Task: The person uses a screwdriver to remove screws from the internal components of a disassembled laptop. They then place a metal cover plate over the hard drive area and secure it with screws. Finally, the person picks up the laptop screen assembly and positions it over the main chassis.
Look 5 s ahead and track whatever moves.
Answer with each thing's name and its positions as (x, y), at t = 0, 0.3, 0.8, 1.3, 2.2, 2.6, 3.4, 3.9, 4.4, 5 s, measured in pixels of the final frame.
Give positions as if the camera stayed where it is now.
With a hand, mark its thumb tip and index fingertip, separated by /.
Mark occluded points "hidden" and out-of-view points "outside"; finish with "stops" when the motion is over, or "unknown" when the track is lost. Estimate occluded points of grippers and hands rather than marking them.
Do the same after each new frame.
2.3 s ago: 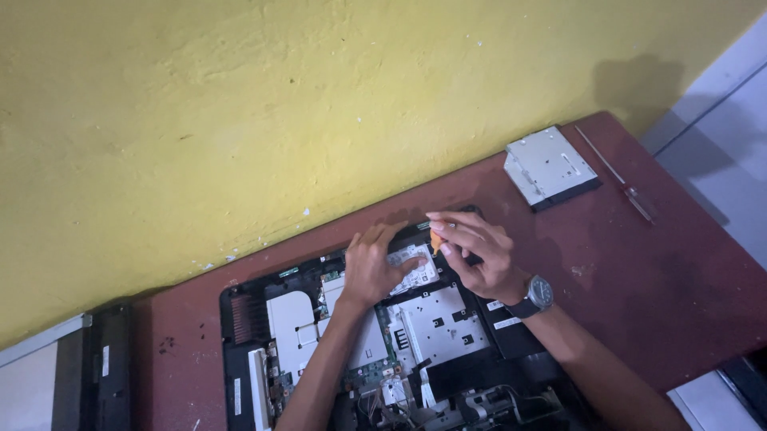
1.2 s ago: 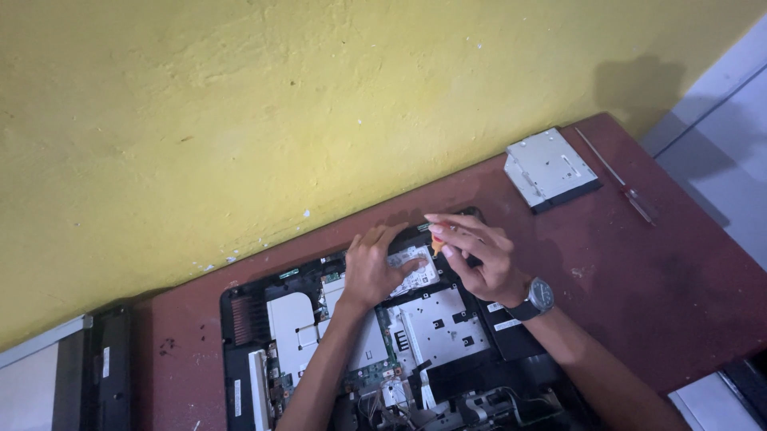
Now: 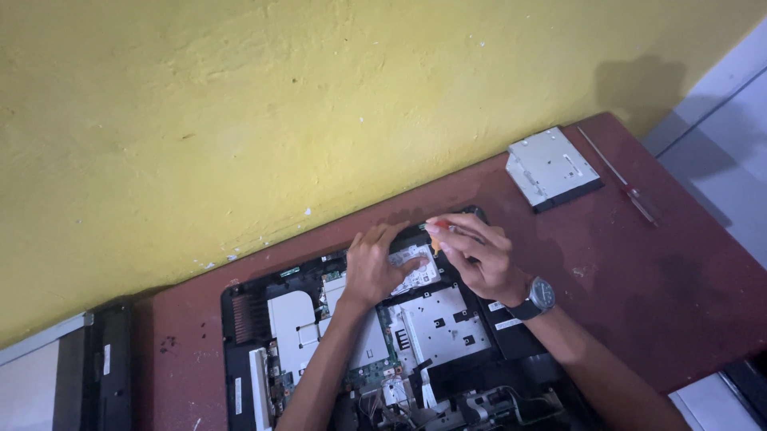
left hand: (421, 262)/(408, 221) (421, 260)/(408, 221) (420, 261)/(408, 222) (421, 261)/(408, 222) (419, 261)/(407, 221) (417, 263)/(407, 220) (414, 317)/(418, 302) (414, 318)/(415, 307) stops

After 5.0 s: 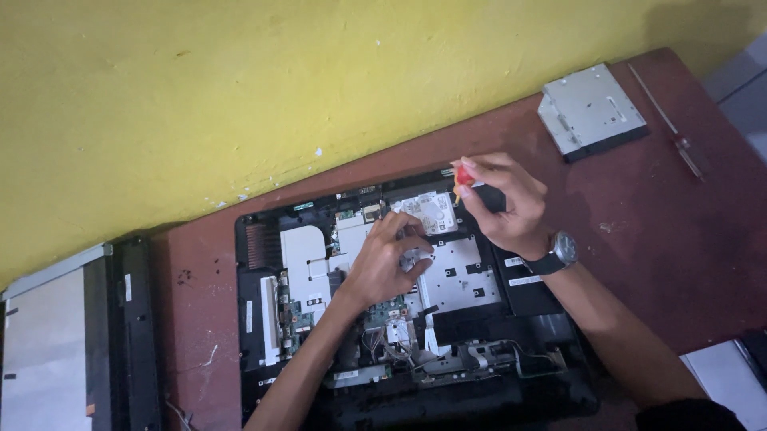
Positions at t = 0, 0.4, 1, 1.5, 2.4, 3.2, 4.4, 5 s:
left hand: (428, 264)/(431, 254) (427, 264)/(431, 254) (429, 258)/(430, 254) (419, 244)/(421, 246) stops

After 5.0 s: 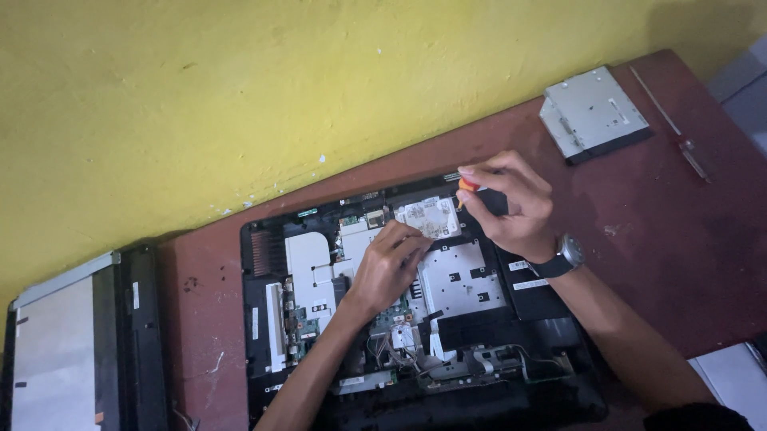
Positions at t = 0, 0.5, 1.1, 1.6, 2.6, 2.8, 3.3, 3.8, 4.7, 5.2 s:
orange screwdriver with red cap: (465, 189) (465, 188) (467, 188) (465, 189) (487, 178) (478, 185) (471, 190) (471, 189) (467, 195) (461, 191)
left hand: (427, 247)/(433, 246) (427, 248)/(432, 247) (426, 247)/(432, 247) (426, 247)/(431, 248) (422, 238)/(427, 238) (406, 228)/(411, 231) (417, 234)/(409, 232) (412, 231)/(405, 231) (409, 233)/(409, 233) (416, 239)/(411, 232)
right hand: (461, 189)/(461, 171) (460, 190)/(463, 175) (459, 184)/(463, 168) (457, 190)/(461, 177) (496, 172)/(524, 141) (488, 175)/(511, 145) (471, 187)/(495, 152) (474, 187)/(496, 155) (468, 196)/(493, 160) (463, 197)/(492, 149)

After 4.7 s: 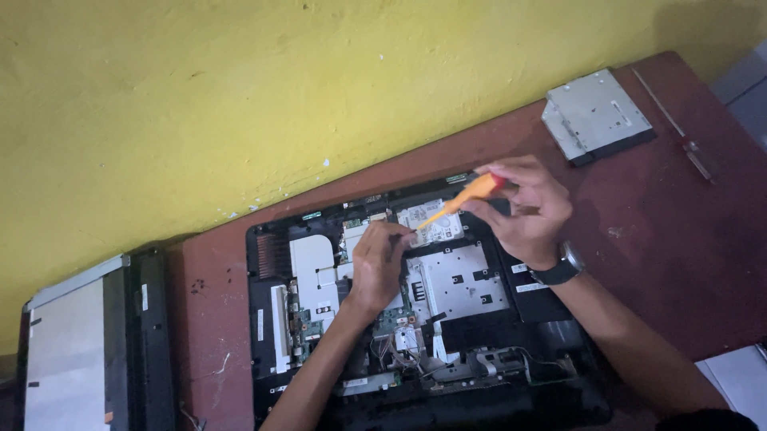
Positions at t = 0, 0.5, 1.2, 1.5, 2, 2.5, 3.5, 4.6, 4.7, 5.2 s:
orange screwdriver with red cap: (466, 196) (460, 193) (482, 186) (479, 188) (473, 194) (471, 200) (473, 207) stops
left hand: (410, 235)/(409, 235) (417, 241)/(412, 234) (432, 249)/(444, 234) (432, 249)/(443, 235) (433, 250)/(444, 235) (434, 250)/(443, 235) (435, 252)/(443, 236) (435, 254)/(442, 235) (435, 254)/(444, 235) (432, 254)/(431, 248)
right hand: (467, 198)/(492, 161) (463, 199)/(490, 151) (475, 187)/(485, 157) (474, 188)/(479, 159) (465, 194)/(465, 170) (466, 196)/(457, 180) (474, 202)/(465, 189) (471, 201)/(466, 186) (467, 203)/(468, 187) (477, 204)/(474, 188)

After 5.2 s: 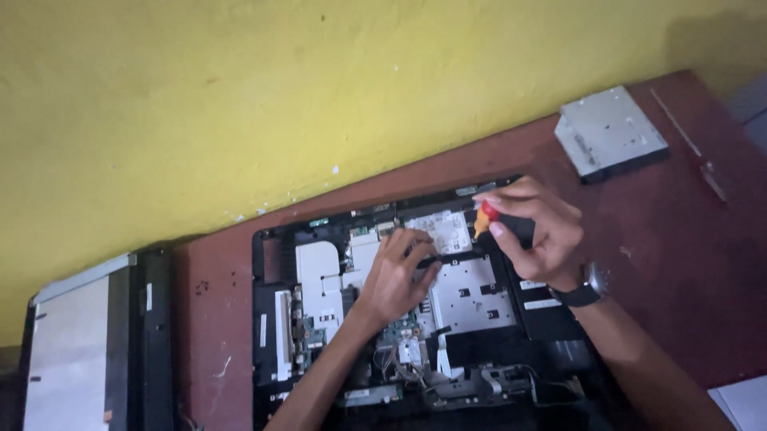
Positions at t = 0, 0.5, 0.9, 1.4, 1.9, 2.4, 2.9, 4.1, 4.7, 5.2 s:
left hand: (437, 265)/(435, 258) (429, 259)/(436, 260) (427, 262)/(433, 262) (433, 261)/(440, 254) (436, 261)/(442, 247) stops
right hand: (484, 218)/(481, 201) (483, 217)/(483, 201) (483, 213)/(489, 195) (480, 217)/(481, 197) (484, 209)/(494, 190) (484, 206)/(485, 194) (476, 210)/(493, 187) (489, 209)/(481, 199) (481, 209)/(484, 191) (488, 214)/(487, 199)

